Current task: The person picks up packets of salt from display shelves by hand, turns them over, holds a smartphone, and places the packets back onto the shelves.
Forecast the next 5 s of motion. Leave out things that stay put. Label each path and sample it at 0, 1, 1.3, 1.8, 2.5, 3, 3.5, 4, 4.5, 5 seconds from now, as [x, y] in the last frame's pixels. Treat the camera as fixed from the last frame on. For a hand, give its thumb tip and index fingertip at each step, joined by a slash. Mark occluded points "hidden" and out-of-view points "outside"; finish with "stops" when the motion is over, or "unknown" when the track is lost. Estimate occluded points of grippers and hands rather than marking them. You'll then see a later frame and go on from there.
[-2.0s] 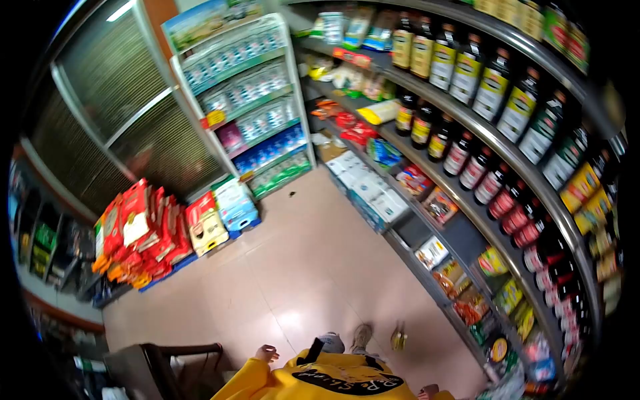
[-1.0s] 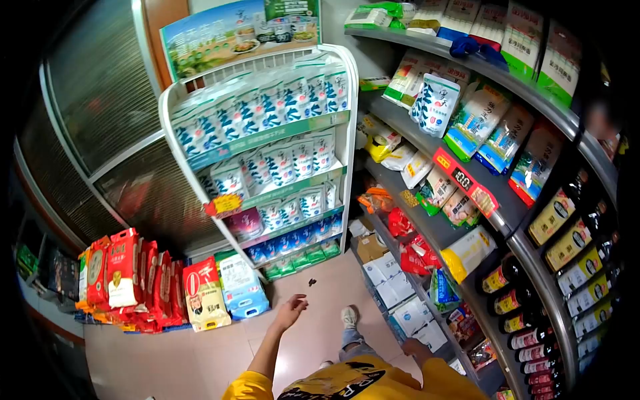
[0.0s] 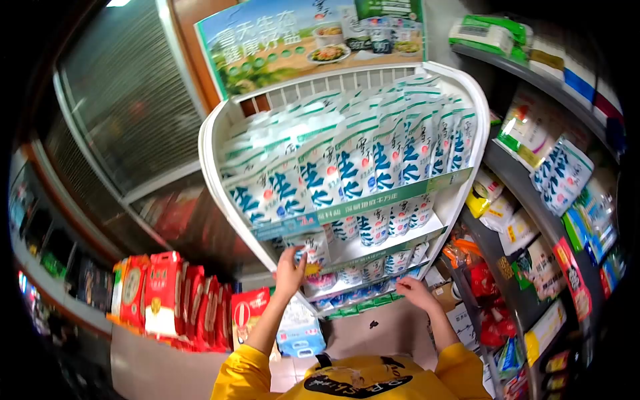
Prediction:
white and teal salt packet: [311, 247] [311, 247] [311, 247] [311, 247] [306, 242] [318, 242] [356, 247] [385, 251] [493, 269] [553, 276]
left hand: [306, 256]/[302, 249] [320, 288]/[317, 274] [254, 297]/[251, 279] [300, 265]/[281, 247] [294, 251]/[282, 243] [300, 247]/[293, 241] [333, 250]/[327, 241] [361, 268]/[359, 245] [455, 330]/[463, 283] [518, 323]/[530, 294]
right hand: [398, 288]/[398, 287] [458, 264]/[451, 256] [319, 290]/[316, 281] [345, 269]/[346, 261] [319, 257]/[321, 243] [321, 256]/[329, 237] [360, 261]/[372, 243] [387, 278]/[409, 241] [490, 303]/[517, 267] [539, 312]/[558, 291]

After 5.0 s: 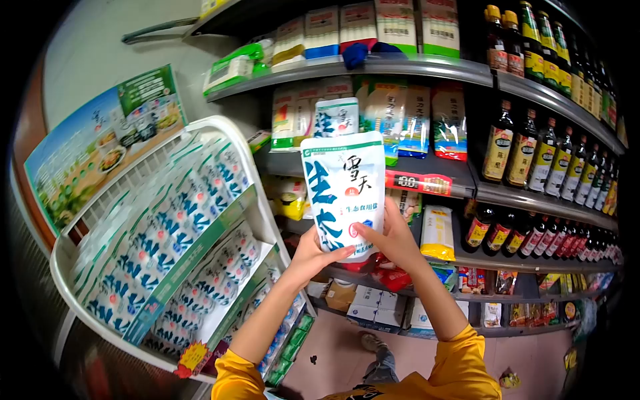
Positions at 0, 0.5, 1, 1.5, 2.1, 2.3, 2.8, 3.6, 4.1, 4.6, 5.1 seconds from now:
white and teal salt packet: [345, 195] [419, 138] stops
left hand: [353, 250]/[345, 224] [419, 173]/[411, 147] [423, 155]/[411, 137] [417, 166]/[405, 144] [422, 159]/[401, 140] [421, 159]/[404, 137] [419, 163]/[404, 138] [225, 272]/[211, 242] [209, 310]/[213, 316] [224, 313]/[213, 308] [221, 307]/[205, 302]
right hand: [358, 226]/[367, 199] [423, 174]/[431, 162] [426, 162]/[436, 148] [423, 167]/[438, 152] [420, 162]/[438, 140] [419, 162]/[441, 139] [431, 153]/[450, 131] [191, 236]/[193, 231] [194, 253]/[193, 244] [235, 267]/[234, 261] [239, 285]/[235, 275]

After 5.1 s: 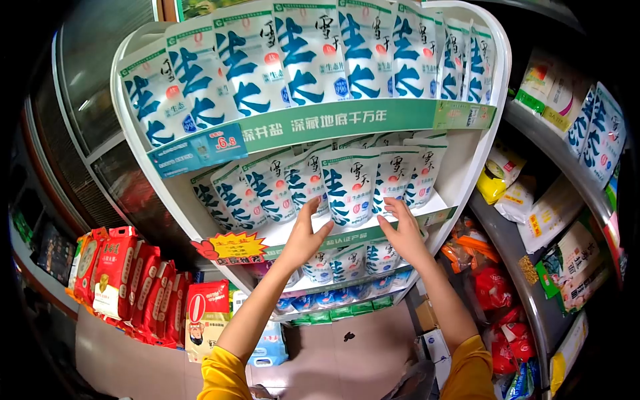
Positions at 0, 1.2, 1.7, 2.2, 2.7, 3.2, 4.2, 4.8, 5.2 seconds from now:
white and teal salt packet: [350, 187] [349, 185] [349, 187] [374, 164] [541, 13] hidden hidden hidden hidden
left hand: [332, 224]/[317, 200] [354, 213]/[340, 197] [350, 209]/[333, 203] [371, 200]/[348, 193] [554, 85]/[503, 59] unknown
right hand: [381, 217]/[386, 200] [367, 208]/[376, 194] [363, 213]/[377, 193] [389, 196]/[409, 178] [583, 97]/[578, 80] unknown

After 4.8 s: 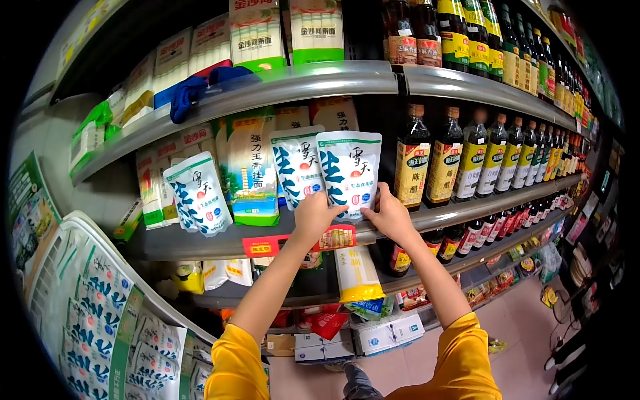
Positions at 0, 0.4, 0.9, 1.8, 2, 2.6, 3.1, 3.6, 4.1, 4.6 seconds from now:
white and teal salt packet: [350, 174] [349, 170] [345, 164] [345, 157] [343, 156] [348, 157] stops
left hand: [346, 208]/[326, 208] [348, 204]/[327, 208] [347, 199]/[327, 200] [349, 189]/[330, 190] [344, 186]/[329, 183] [330, 198]/[326, 192] [305, 212]/[302, 198] [300, 214]/[289, 197] [174, 281]/[156, 261] [113, 386]/[92, 372]
right hand: [364, 211]/[377, 191] [358, 209]/[375, 188] [356, 200]/[371, 181] [355, 190]/[370, 166] [353, 188]/[369, 165] [333, 192]/[342, 172] [301, 206]/[322, 190] [309, 201]/[327, 178] [143, 254]/[144, 228] [84, 374]/[75, 358]

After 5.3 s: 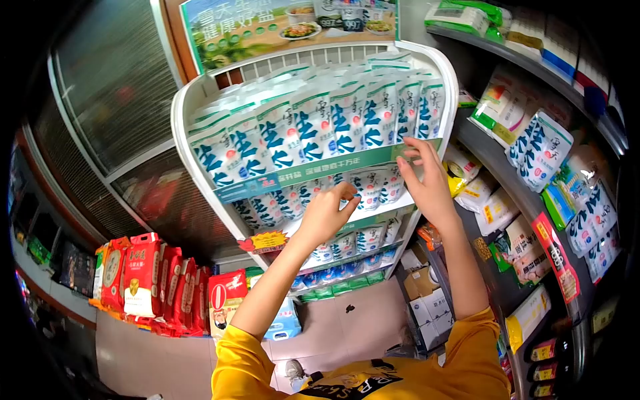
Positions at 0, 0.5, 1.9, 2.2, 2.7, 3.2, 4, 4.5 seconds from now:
white and teal salt packet: [368, 189] [368, 189] [369, 191] [374, 194] [405, 189] [491, 147] [610, 236] hidden
left hand: [358, 200]/[353, 194] [354, 224]/[347, 212] [369, 205]/[356, 193] [370, 205]/[359, 189] [394, 205]/[386, 182] [462, 187]/[453, 152] [585, 258]/[590, 229] [600, 277]/[609, 257]
right hand: [403, 162]/[408, 142] [407, 197]/[412, 184] [369, 206]/[381, 193] [371, 205]/[383, 193] [400, 205]/[415, 191] [470, 189]/[486, 162] [586, 262]/[597, 262] unknown

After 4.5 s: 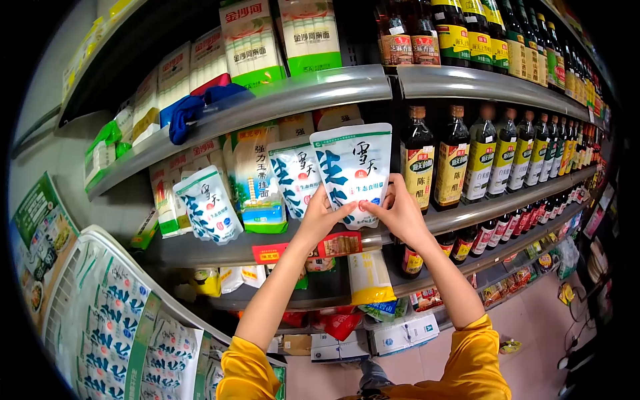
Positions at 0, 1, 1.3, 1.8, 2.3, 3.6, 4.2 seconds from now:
left hand: [354, 206]/[345, 180] [348, 221]/[335, 205] [350, 221]/[332, 211] [351, 208]/[333, 203] [351, 196]/[334, 202] [337, 361]/[337, 349] [303, 384]/[300, 373]
right hand: [364, 205]/[384, 183] [361, 221]/[378, 194] [362, 223]/[378, 196] [361, 209]/[377, 182] [359, 196]/[373, 179] [418, 376]/[422, 373] [368, 363]/[369, 359]

